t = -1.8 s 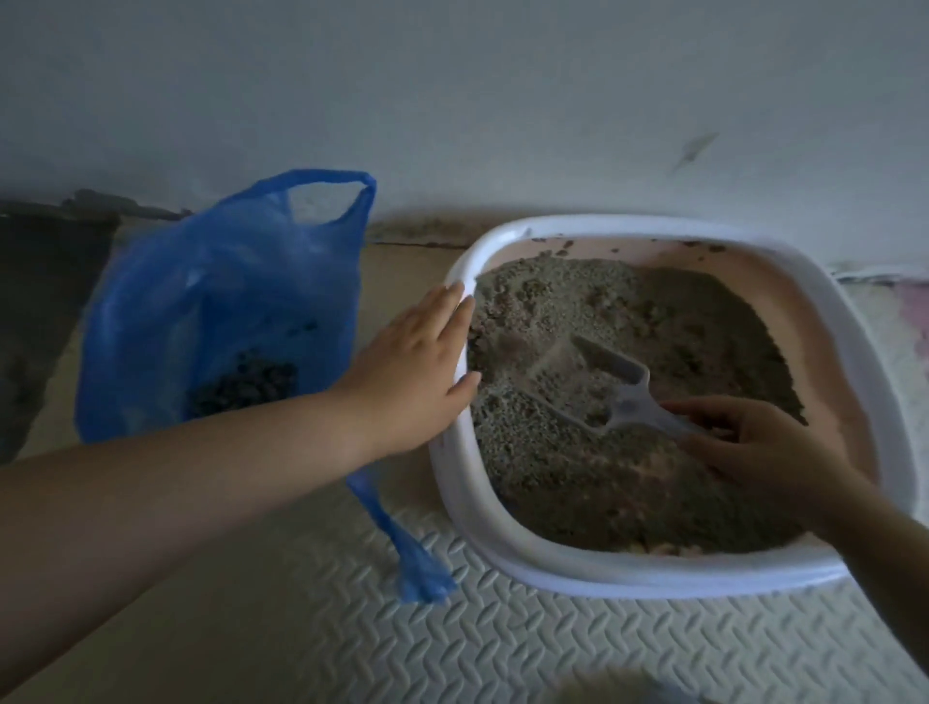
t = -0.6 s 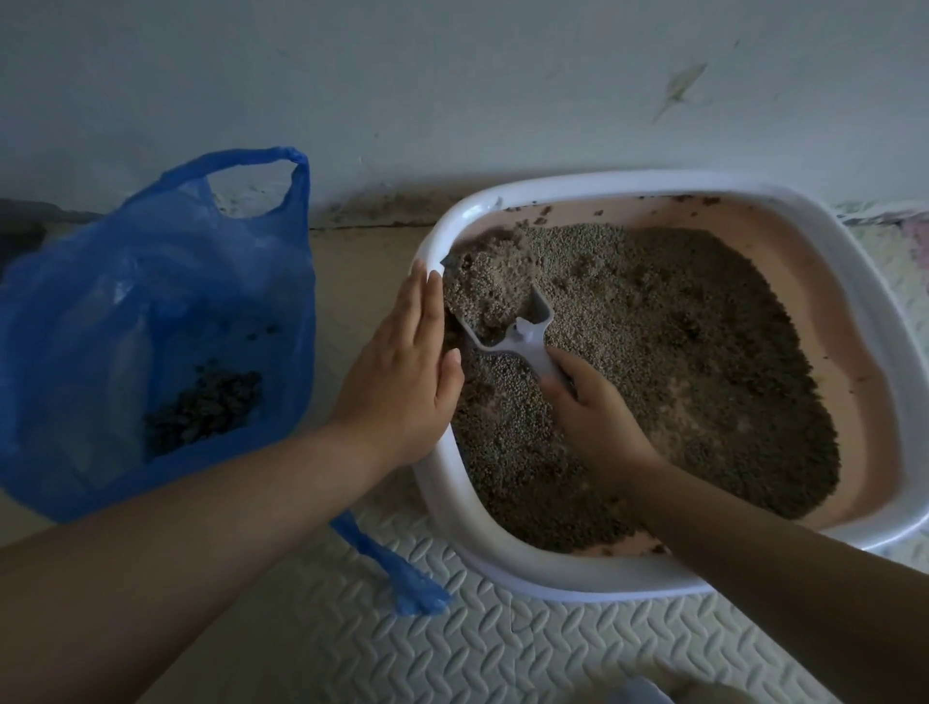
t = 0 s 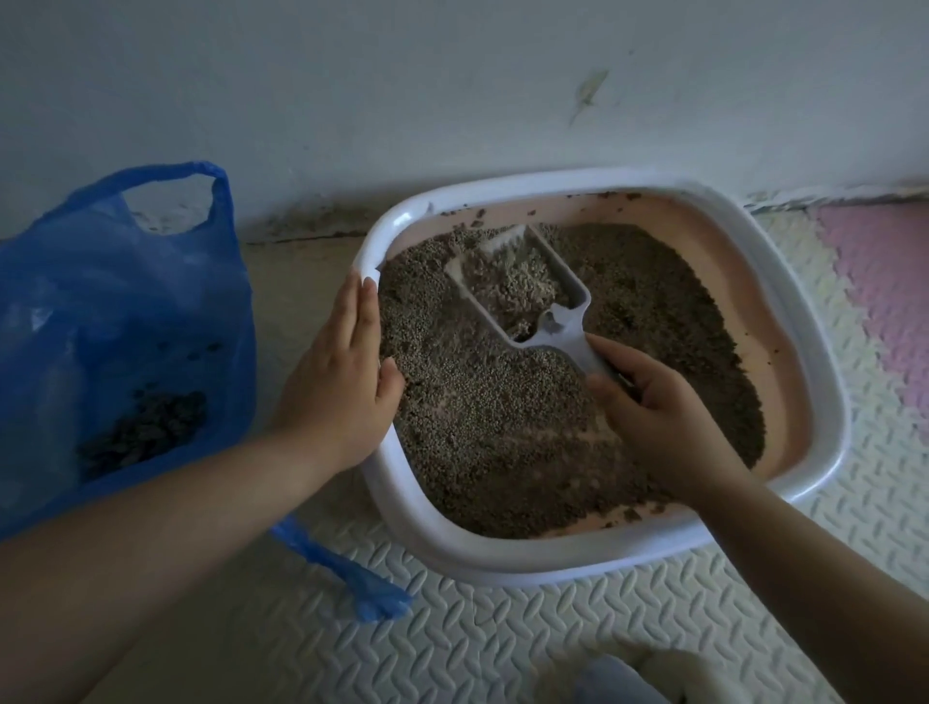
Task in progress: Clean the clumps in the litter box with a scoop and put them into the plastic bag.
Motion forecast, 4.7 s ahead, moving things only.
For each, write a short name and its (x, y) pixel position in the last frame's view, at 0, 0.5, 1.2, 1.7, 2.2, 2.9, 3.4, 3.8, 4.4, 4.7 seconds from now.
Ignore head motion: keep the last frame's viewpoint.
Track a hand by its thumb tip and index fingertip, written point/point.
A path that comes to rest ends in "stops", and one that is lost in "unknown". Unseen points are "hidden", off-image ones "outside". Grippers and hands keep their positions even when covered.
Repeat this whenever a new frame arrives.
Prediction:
grey slotted litter scoop: (537, 305) (555, 320) (550, 356) (566, 355) (545, 348) (166, 386) (69, 367) (229, 371) (572, 360) (519, 321)
left hand: (395, 358)/(373, 277) (395, 356)/(373, 278) (395, 358)/(371, 277) (395, 358)/(371, 276) (397, 352)/(367, 274) outside outside (74, 396)/(4, 282) (417, 319)/(374, 253) (410, 316)/(369, 250)
right hand: (587, 375)/(578, 333) (606, 396)/(594, 354) (614, 434)/(600, 388) (619, 436)/(611, 388) (604, 418)/(588, 373) (243, 383)/(221, 386) (229, 366)/(87, 326) (329, 377)/(287, 361) (619, 387)/(599, 380) (566, 328)/(554, 344)

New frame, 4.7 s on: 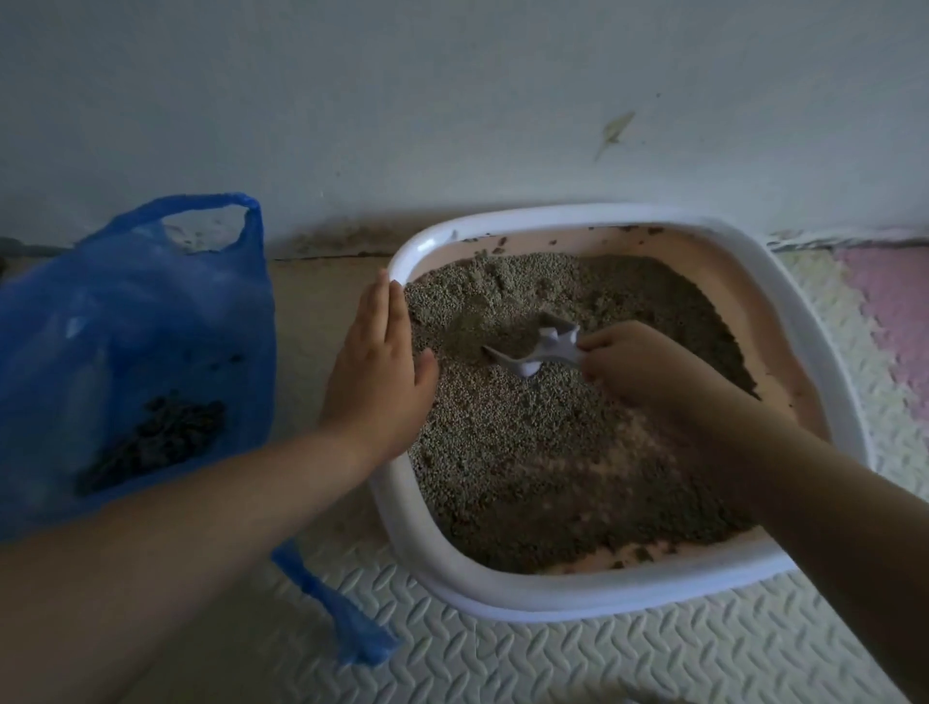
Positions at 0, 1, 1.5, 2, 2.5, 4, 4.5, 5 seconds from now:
grey slotted litter scoop: (537, 350) (510, 328) (550, 325) (577, 332) (576, 347) (565, 382) (399, 363) (154, 381)
left hand: (430, 341)/(393, 275) (429, 344)/(395, 278) (427, 345)/(397, 275) (426, 348)/(396, 275) (428, 353)/(396, 278) (426, 351)/(394, 279) (207, 358)/(205, 272) (20, 429)/outside
right hand: (584, 360)/(571, 375) (520, 361)/(526, 383) (563, 383)/(579, 414) (602, 400)/(618, 434) (614, 416)/(609, 439) (616, 444)/(602, 448) (465, 421)/(452, 428) (237, 390)/(223, 380)

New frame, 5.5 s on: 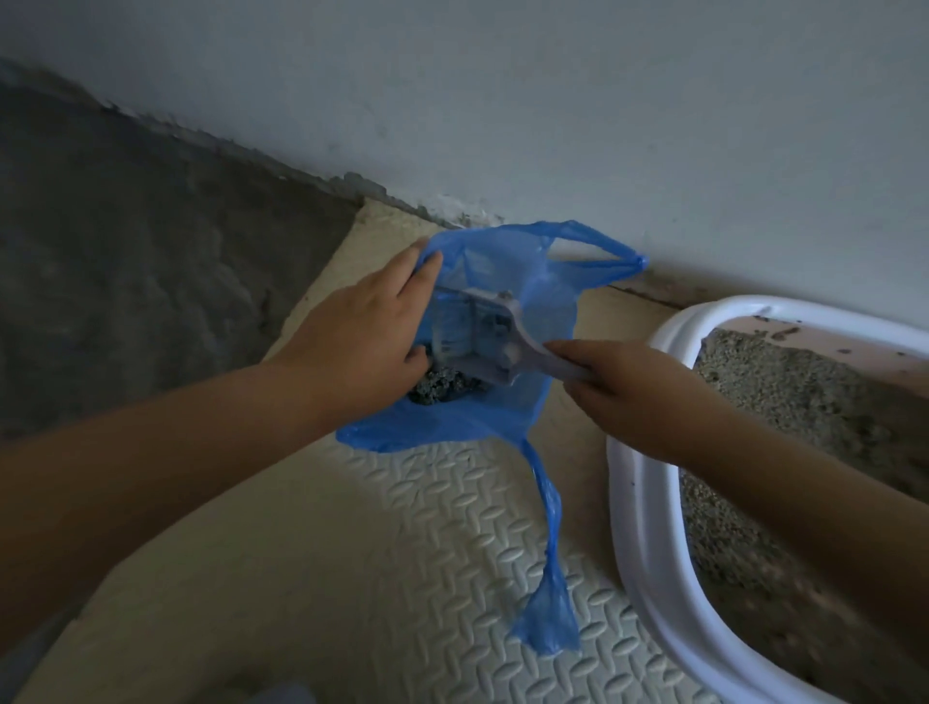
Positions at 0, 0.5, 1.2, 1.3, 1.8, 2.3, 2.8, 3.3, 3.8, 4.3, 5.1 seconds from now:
grey slotted litter scoop: (496, 338) (679, 398) outside outside outside outside outside outside outside outside (905, 472)
left hand: (430, 334)/(440, 236) (522, 361)/(539, 278) (740, 404)/(740, 335) (733, 402)/(734, 338) (746, 400)/(731, 336) (747, 397)/(730, 337) stops
right hand: (571, 370)/(534, 346) (767, 474)/(737, 445) outside outside outside outside outside outside outside outside outside

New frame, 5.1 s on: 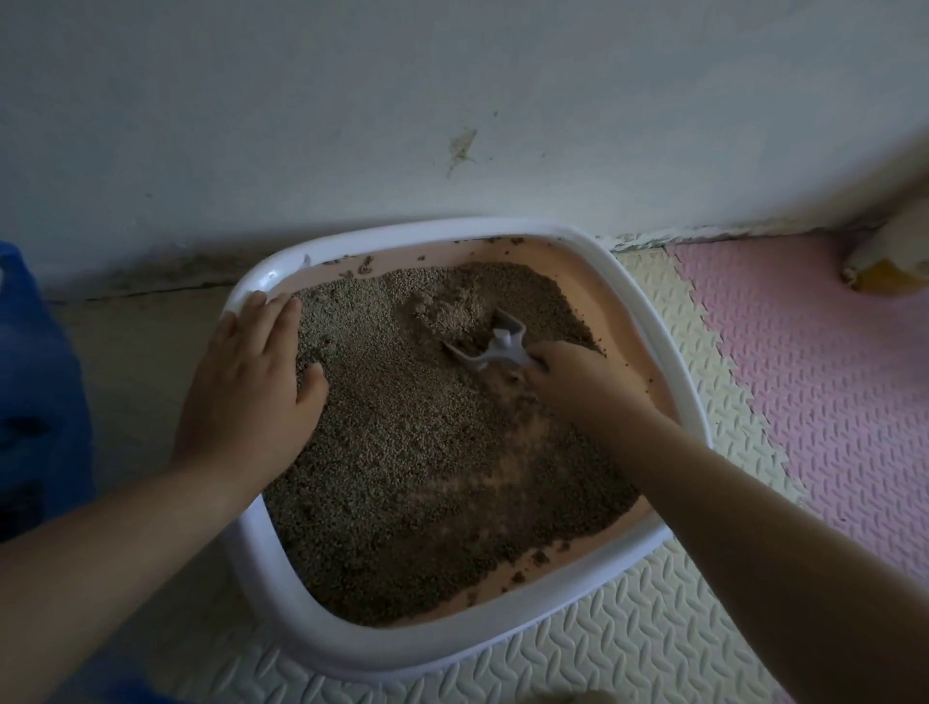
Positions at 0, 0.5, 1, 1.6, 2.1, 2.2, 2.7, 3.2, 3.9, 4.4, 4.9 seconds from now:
grey slotted litter scoop: (493, 345) (493, 317) (523, 338) (526, 348) (494, 360) (516, 350) (505, 359) (517, 364) (409, 363) outside outside
left hand: (314, 363)/(284, 305) (315, 363)/(285, 306) (312, 363)/(284, 305) (312, 364)/(283, 307) (309, 359)/(283, 307) (311, 362)/(283, 307) (311, 361)/(284, 305) (312, 364)/(283, 307) (261, 384)/(229, 305) outside outside
right hand: (525, 360)/(527, 377) (507, 369)/(506, 370) (545, 412)/(538, 408) (552, 431)/(539, 416) (540, 437)/(525, 415) (545, 432)/(530, 411) (548, 434)/(535, 416) (550, 440)/(536, 420) (463, 437)/(443, 419) (97, 518)/(89, 527) (12, 490)/outside

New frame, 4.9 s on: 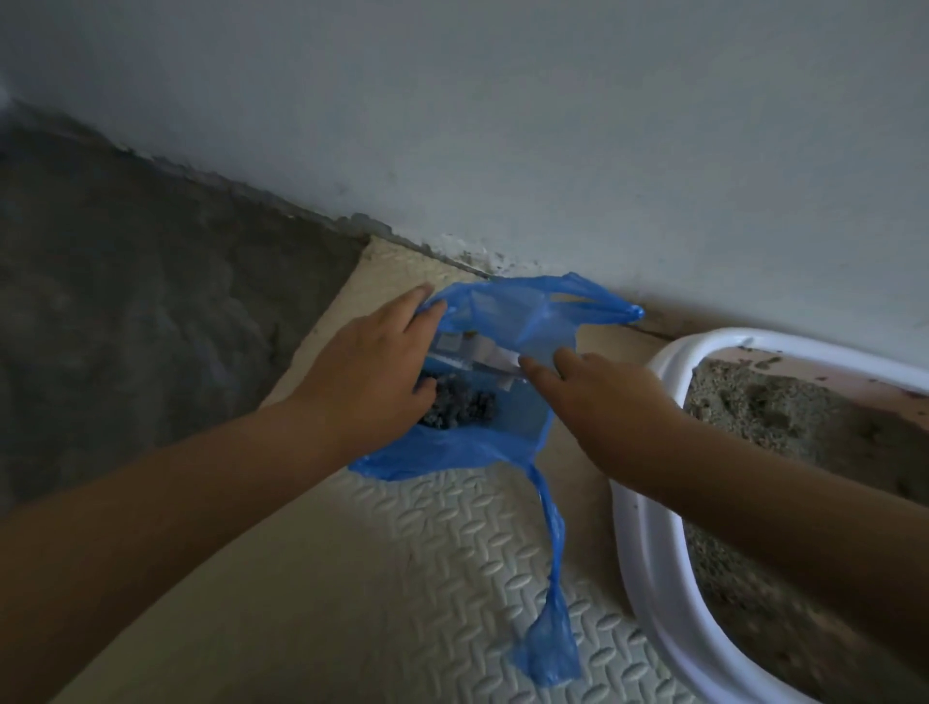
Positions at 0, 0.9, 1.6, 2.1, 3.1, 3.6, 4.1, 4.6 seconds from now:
grey slotted litter scoop: (483, 356) (817, 470) (833, 457) (808, 436) (904, 488) (852, 522) (736, 432) (745, 427)
left hand: (437, 372)/(444, 290) (675, 428)/(688, 355) (711, 402)/(698, 338) (707, 404)/(695, 339) (705, 405)/(699, 339) (703, 404)/(697, 339) stops
right hand: (579, 399)/(519, 330) (892, 568)/(868, 526) (881, 487)/(863, 502) (815, 484)/(800, 470) outside (912, 590)/(888, 561) (757, 458)/(748, 477) (766, 484)/(753, 456)

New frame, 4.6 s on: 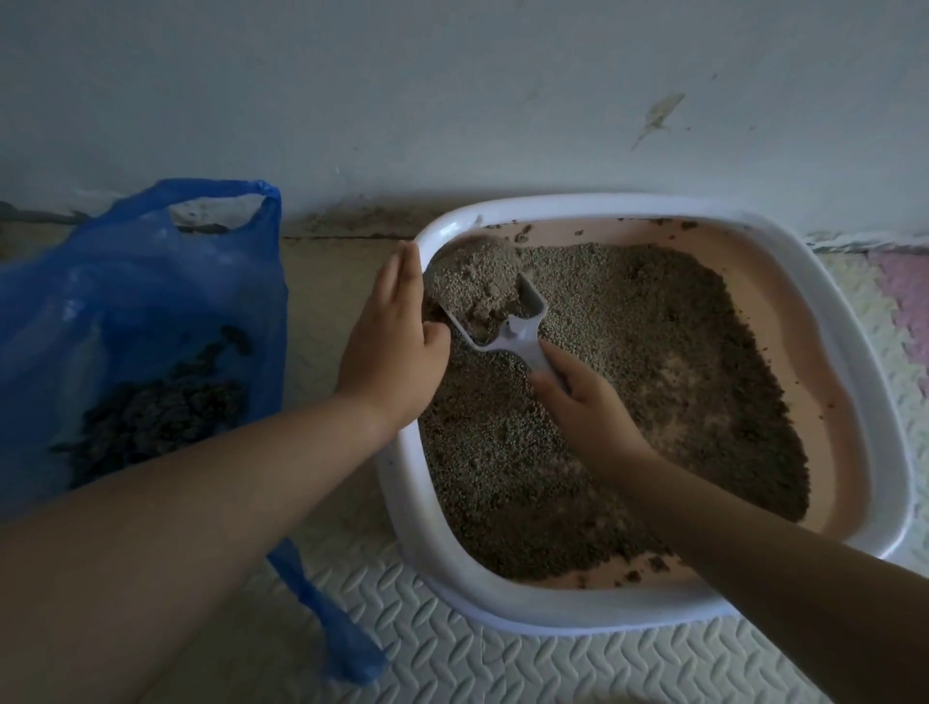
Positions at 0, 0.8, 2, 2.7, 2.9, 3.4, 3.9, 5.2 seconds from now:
grey slotted litter scoop: (502, 319) (572, 319) (538, 304) (598, 319) (613, 319) (584, 322) (265, 384) (503, 347)
left hand: (433, 311)/(410, 236) (439, 311)/(414, 233) (438, 313)/(413, 235) (438, 314)/(413, 235) (438, 313)/(413, 235) (433, 315)/(404, 236) (36, 366)/(24, 278) (285, 361)/(271, 259)
right hand: (534, 374)/(518, 348) (618, 404)/(613, 353) (559, 337)/(550, 357) (631, 397)/(634, 352) (645, 408)/(644, 356) (626, 405)/(620, 356) (355, 422)/(312, 409) (629, 442)/(564, 356)

